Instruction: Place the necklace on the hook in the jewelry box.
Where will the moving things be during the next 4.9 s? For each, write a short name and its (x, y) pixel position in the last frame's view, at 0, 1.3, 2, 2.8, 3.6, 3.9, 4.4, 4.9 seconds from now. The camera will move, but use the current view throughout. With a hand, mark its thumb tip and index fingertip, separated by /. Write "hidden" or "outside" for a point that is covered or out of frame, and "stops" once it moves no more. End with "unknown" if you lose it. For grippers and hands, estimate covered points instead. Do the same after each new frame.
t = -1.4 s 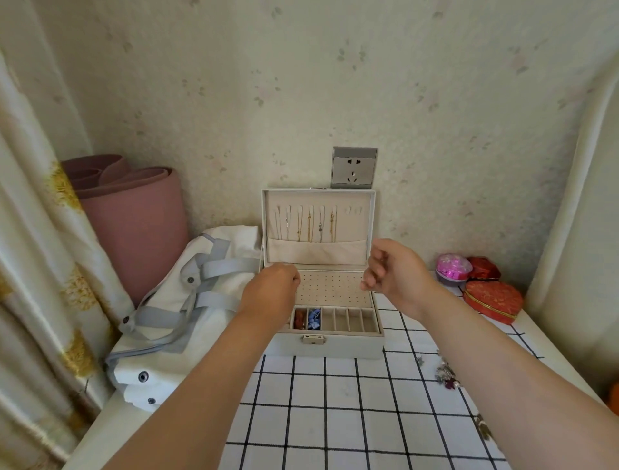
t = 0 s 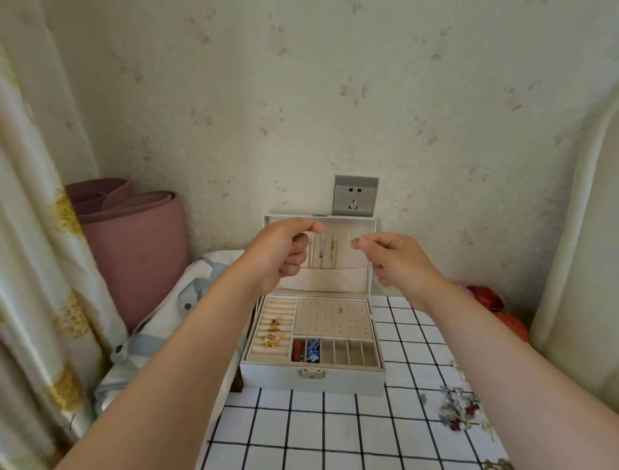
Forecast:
thin silver necklace: (340, 271) (350, 240) (348, 266) (348, 259) (344, 266) (346, 255) (349, 248) (350, 251)
left hand: (308, 227)/(320, 232) (336, 243)/(328, 258) (345, 260)/(346, 268) (349, 273)/(351, 279) (332, 275)/(335, 264) (336, 279)/(334, 270) (340, 277)/(340, 263) (391, 292)/(390, 281)
right hand: (359, 240)/(349, 245) (362, 237)/(366, 245) (341, 252)/(335, 264) (348, 260)/(345, 266) (344, 250)/(345, 260) (347, 240)/(344, 249) (348, 277)/(339, 275) (406, 293)/(400, 281)

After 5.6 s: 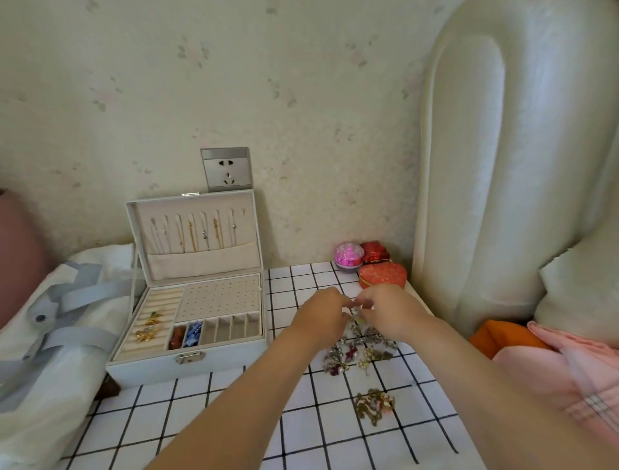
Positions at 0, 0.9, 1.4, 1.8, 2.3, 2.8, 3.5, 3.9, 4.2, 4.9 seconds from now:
small gold ring: (355, 309) (333, 320) (298, 301) (246, 318) (243, 319) (232, 306) (252, 313) (247, 319) (248, 322) (252, 328)
left hand: (347, 310)/(354, 301) (329, 319)/(329, 314) (291, 299)/(295, 299) (239, 314)/(240, 316) (237, 313)/(236, 314) (224, 292)/(231, 299) (244, 336)/(249, 315) (244, 335)/(249, 314) (261, 324)/(267, 307) (333, 372)/(346, 358)
right hand: (357, 310)/(350, 306) (342, 322)/(338, 320) (305, 303)/(300, 302) (253, 326)/(254, 325) (248, 326)/(251, 334) (231, 301)/(233, 304) (246, 324)/(245, 321) (254, 319)/(248, 324) (284, 315)/(282, 316) (359, 356)/(346, 353)

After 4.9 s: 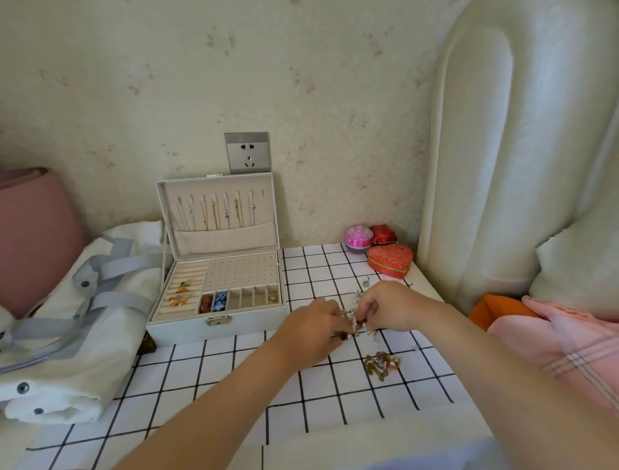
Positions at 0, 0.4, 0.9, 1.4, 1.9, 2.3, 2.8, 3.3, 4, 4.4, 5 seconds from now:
red stud earring with pearl: (343, 335) (336, 334) (341, 324) (289, 268) (206, 262) (203, 264) (194, 266) (187, 257) (212, 258) stops
red stud earring with pearl: (359, 325) (354, 320) (352, 309) (302, 272) (238, 275) stops
left hand: (345, 336)/(357, 325) (345, 334)/(349, 327) (340, 319)/(349, 314) (286, 265)/(293, 263) (199, 259)/(210, 257) (195, 254)/(207, 257) (184, 249)/(193, 256) (168, 239)/(186, 254) (201, 285)/(205, 273) stops
right hand: (368, 324)/(357, 321) (362, 322)/(347, 316) (359, 307)/(350, 303) (305, 276)/(300, 272) (242, 278)/(234, 276) (220, 261)/(209, 244) (195, 268)/(189, 260) (193, 259)/(186, 250) (210, 257)/(208, 260) (216, 255)/(218, 264) (216, 258)/(210, 258)

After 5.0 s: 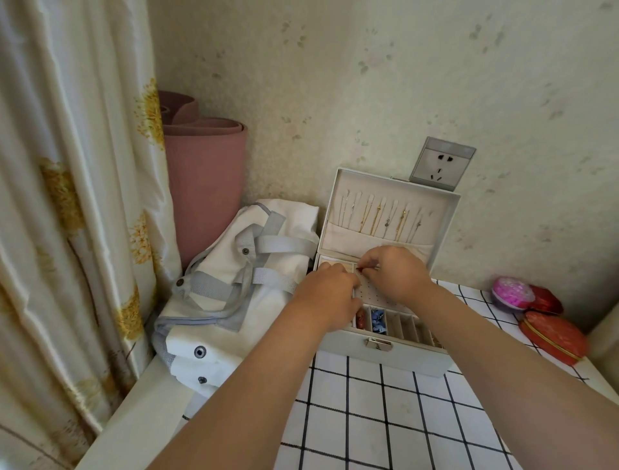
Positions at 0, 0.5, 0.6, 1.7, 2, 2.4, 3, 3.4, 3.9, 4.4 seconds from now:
red stud earring with pearl: (397, 298) (397, 298) (396, 297) (383, 277) (380, 274) (368, 272) stops
left hand: (362, 295)/(360, 279) (365, 292)/(363, 275) (372, 291)/(371, 272) (381, 266)/(379, 272) (369, 283)/(365, 275) (372, 299)/(365, 281) (373, 298)/(367, 282) (374, 300)/(366, 281) (421, 307)/(415, 286) (552, 422)/(549, 413)
right hand: (366, 267)/(358, 264) (395, 277)/(384, 271) (398, 292)/(389, 286) (379, 281)/(373, 270) (381, 276)/(379, 269) (375, 270)/(368, 267) (373, 274)/(362, 273) (372, 274)/(367, 269) (437, 302)/(433, 295) (553, 423)/(548, 418)

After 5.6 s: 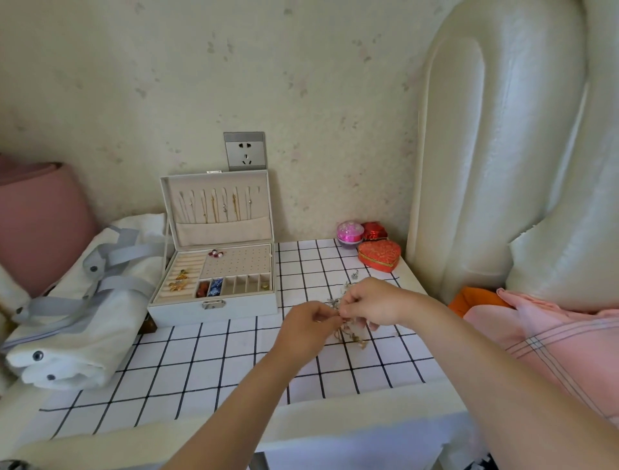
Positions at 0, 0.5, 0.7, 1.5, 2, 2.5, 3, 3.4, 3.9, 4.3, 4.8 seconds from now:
gold necklace with pendant: (346, 328) (311, 301) (288, 293) (245, 261) (265, 220) (213, 230) (250, 251) (253, 252) (254, 251) (253, 244) (250, 238)
left hand: (343, 315)/(341, 318) (303, 270)/(305, 276) (289, 267)/(287, 277) (238, 215)/(243, 220) (236, 173)/(241, 172) (221, 163)/(226, 172) (240, 184)/(236, 203) (244, 196)/(238, 210) (250, 199)/(243, 214) (242, 216)/(248, 222) (254, 217)/(257, 216)
right hand: (341, 310)/(343, 317) (308, 272)/(303, 269) (291, 265)/(284, 269) (263, 230)/(257, 233) (245, 181)/(245, 200) (251, 167)/(246, 181) (260, 177)/(268, 191) (263, 182)/(267, 192) (255, 203)/(261, 218) (238, 208)/(238, 218) (242, 207)/(245, 215)

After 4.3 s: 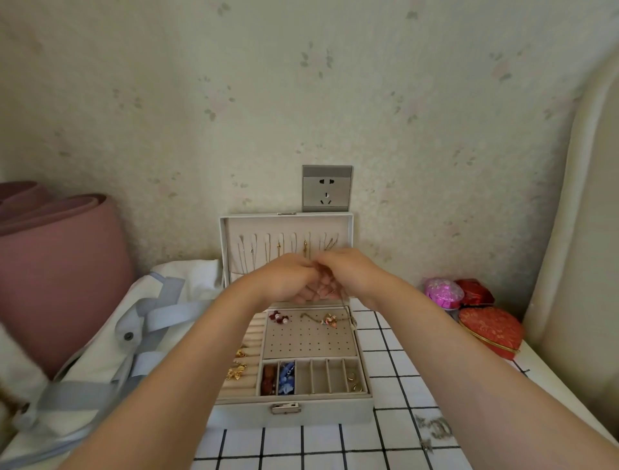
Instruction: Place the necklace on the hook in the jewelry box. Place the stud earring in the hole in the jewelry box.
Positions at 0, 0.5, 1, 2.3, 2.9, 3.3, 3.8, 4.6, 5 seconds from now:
gold necklace with pendant: (334, 313) (331, 305) (320, 287) (329, 260) (332, 255) stops
left hand: (321, 274)/(329, 283) (340, 278)/(344, 277) (324, 280)/(325, 291) (322, 286)/(316, 269) (320, 284)/(320, 272) (326, 280)/(327, 268) (418, 337)/(415, 324) (460, 378)/(460, 373) (460, 377)/(465, 373)
right hand: (315, 263)/(317, 277) (324, 265)/(325, 273) (328, 313)/(319, 309) (331, 236)/(329, 244) (342, 269)/(323, 271) (337, 276)/(331, 268) (428, 345)/(421, 337) (476, 385)/(466, 382) (469, 388)/(465, 384)

